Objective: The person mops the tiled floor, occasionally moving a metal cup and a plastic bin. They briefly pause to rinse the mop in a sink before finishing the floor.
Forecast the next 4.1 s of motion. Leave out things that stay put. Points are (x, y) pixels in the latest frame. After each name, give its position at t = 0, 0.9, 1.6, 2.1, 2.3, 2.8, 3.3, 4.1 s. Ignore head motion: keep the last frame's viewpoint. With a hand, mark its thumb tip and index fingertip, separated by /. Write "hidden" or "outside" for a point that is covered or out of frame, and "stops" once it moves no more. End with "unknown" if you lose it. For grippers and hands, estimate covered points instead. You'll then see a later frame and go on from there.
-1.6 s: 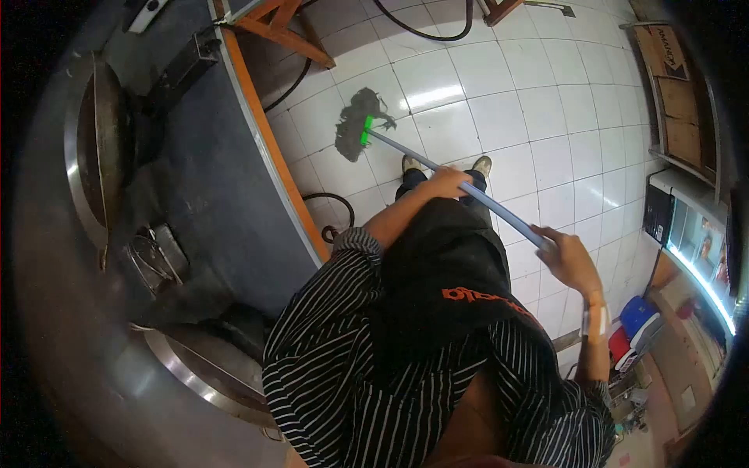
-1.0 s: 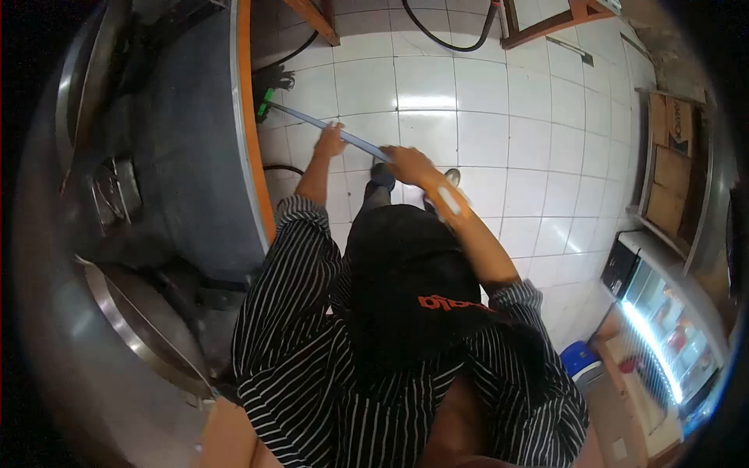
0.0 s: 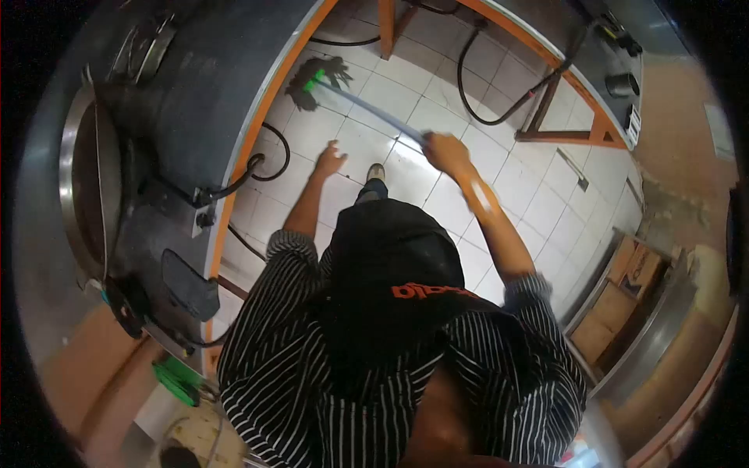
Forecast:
string mop with blue handle and green clamp: (363, 105) (443, 129) (465, 141) (482, 137) (425, 84) (390, 95) (517, 203) (340, 136)
left hand: (348, 156)/(336, 141) (424, 297)/(414, 294) (472, 327)/(468, 326) (457, 331)/(453, 331) (436, 312)/(432, 313) (384, 273)/(381, 269) (442, 279)/(437, 275) (392, 317)/(390, 314)
right hand: (425, 148)/(426, 140) (500, 165)/(493, 151) (550, 196)/(543, 183) (578, 188)/(571, 180) (513, 98)/(508, 96) (469, 133)/(461, 122) (608, 281)/(608, 272) (397, 147)/(393, 142)

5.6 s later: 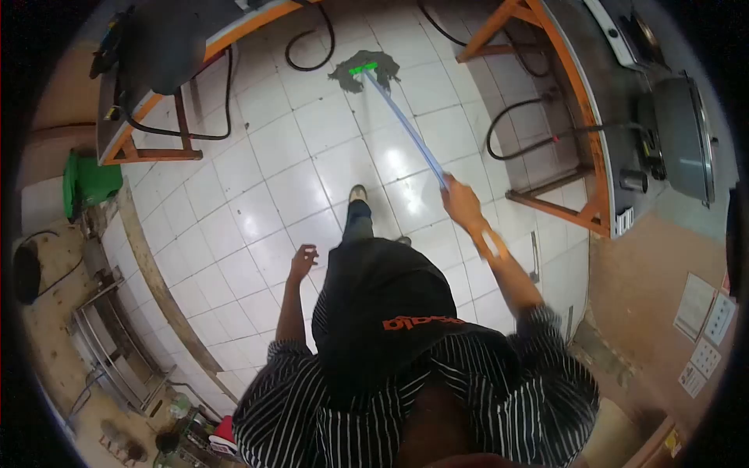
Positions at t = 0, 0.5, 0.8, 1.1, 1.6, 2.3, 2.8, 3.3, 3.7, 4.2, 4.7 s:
string mop with blue handle and green clamp: (400, 115) (366, 65) (408, 173) (430, 227) (397, 155) (399, 180) (394, 157) (411, 185) (439, 262) (397, 115) (348, 24)
left hand: (314, 250)/(314, 245) (298, 279)/(297, 276) (328, 277)/(327, 273) (343, 273)/(344, 271) (310, 279)/(310, 278) (427, 236)/(433, 235) (419, 214)/(428, 213) (435, 247)/(442, 243) (447, 322)/(453, 318) (409, 166)/(420, 163) (353, 59)/(357, 55)
right hand: (444, 190)/(445, 179) (392, 115)/(394, 107) (454, 275)/(457, 256) (471, 320)/(474, 301) (443, 226)/(443, 208) (449, 288)/(450, 266) (446, 271)/(449, 246) (466, 305)/(470, 281) (482, 385)/(493, 368) (432, 211)/(440, 196) (359, 68)/(366, 60)

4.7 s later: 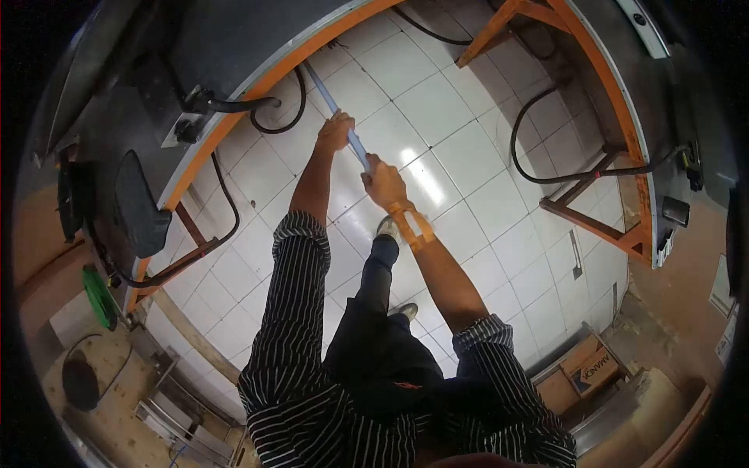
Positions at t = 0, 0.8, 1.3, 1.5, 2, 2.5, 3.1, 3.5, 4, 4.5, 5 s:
string mop with blue handle and green clamp: (326, 96) (430, 346) (431, 403) (441, 379) (395, 409) (446, 396) (450, 418) (489, 415) (503, 441) (524, 428) (544, 442)
left hand: (348, 133)/(352, 127) (440, 398)/(445, 390) (403, 423)/(409, 421) (405, 379)/(412, 378) (351, 414)/(355, 419) (412, 382)/(411, 385) (412, 414)/(411, 419) (453, 414)/(453, 420) (473, 446)/(478, 446) (507, 412)/(510, 409) (527, 437)/(530, 436)
right hand: (367, 176)/(371, 156) (448, 452)/(457, 441) outside (393, 447)/(400, 432) outside/(337, 460) (389, 443)/(391, 432) (397, 467)/(397, 459) outside/(448, 464) outside (523, 464)/(522, 461) (550, 467)/outside

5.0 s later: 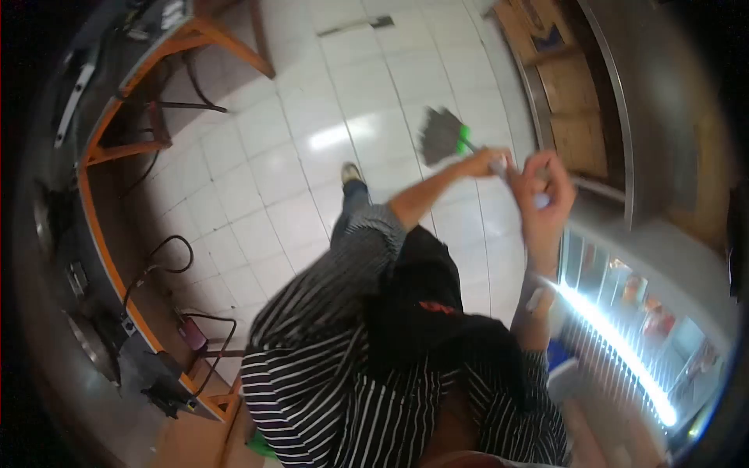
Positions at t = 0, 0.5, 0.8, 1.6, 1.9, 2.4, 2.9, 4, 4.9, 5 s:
string mop with blue handle and green clamp: (482, 154) (450, 97) (472, 113) (478, 132) (486, 139) (508, 192) (505, 224) (514, 223) (511, 225) (509, 225)
stainless steel cup: (137, 34) (137, 34) (135, 33) (138, 39) (125, 47) (269, 6) (476, 75) (532, 55) (496, 77) (496, 76)
left hand: (503, 177)/(507, 168) (264, 29)/(250, 25) (142, 33)/(119, 42) (141, 29)/(131, 42) (128, 39)/(111, 50) (275, 6)/outside (494, 84)/(492, 47) (550, 66)/(530, 14) (521, 79)/(512, 52) (517, 75)/(512, 50)
right hand: (518, 180)/(529, 180) (560, 107)/(568, 110) (634, 156)/(641, 159) (552, 184)/(553, 193) (602, 223)/(601, 229) (564, 279)/(558, 279) (503, 290)/(506, 297) (512, 294)/(513, 299) (502, 296)/(503, 302) (499, 297)/(501, 303)

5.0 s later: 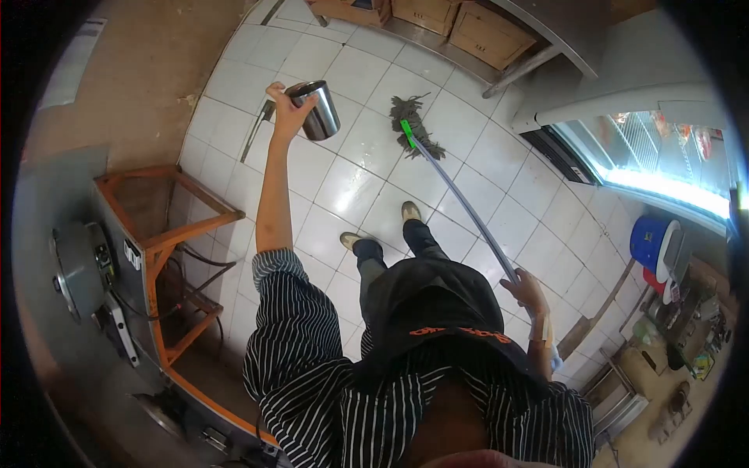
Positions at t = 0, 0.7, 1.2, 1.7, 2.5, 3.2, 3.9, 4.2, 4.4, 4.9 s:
string mop with blue handle and green clamp: (465, 204) (430, 225) (376, 231) (360, 216) (375, 262) (489, 254) (540, 211) (540, 187) (469, 121) (471, 164)
stainless steel cup: (315, 110) (242, 158) (128, 277) (131, 279) (159, 294) (491, 122) (606, 37) (606, 38) (600, 41) (600, 41)
left hand: (316, 96)/(287, 87) (237, 164)/(204, 164) (123, 273)/(118, 289) (124, 276)/(122, 293) (161, 287)/(150, 303) (521, 152)/(497, 97) (619, 56)/(612, 26) (621, 59)/(606, 19) (547, 81)/(521, 51) (488, 180)/(464, 165)
right hand: (502, 282)/(514, 281) (462, 297)/(473, 291) (410, 296)/(423, 297) (394, 296)/(404, 297) (377, 311)/(387, 307) (497, 299)/(496, 288) (573, 299)/(575, 276) (592, 247)/(587, 226) (559, 205)/(550, 189) (568, 246)/(560, 231)

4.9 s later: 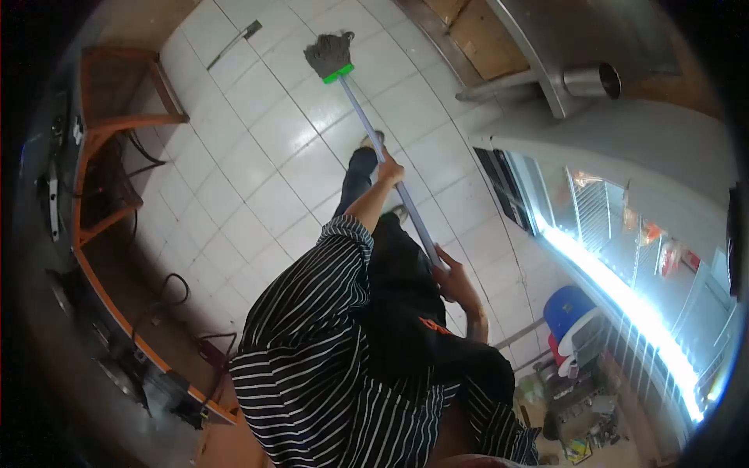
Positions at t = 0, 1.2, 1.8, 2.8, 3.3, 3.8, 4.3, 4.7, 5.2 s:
string mop with blue handle and green clamp: (377, 145) (316, 181) (252, 122) (468, 105) (422, 41) (460, 88) (402, 64) (414, 66) (475, 95)
left hand: (399, 170)/(382, 146) (374, 203)/(374, 189) (290, 125)/(275, 125) (496, 133)/(493, 130) (439, 67)/(437, 61) (502, 124)/(499, 123) (432, 92)/(432, 92) (443, 96)/(443, 94) (525, 121)/(516, 140)
right hand: (435, 270)/(436, 252) (381, 317)/(391, 284) (310, 157)/(313, 141) (585, 216)/(582, 194) (508, 109)/(504, 100) (592, 192)/(584, 185) (510, 148)/(509, 138) (509, 158)/(507, 147) (610, 181)/(602, 158)

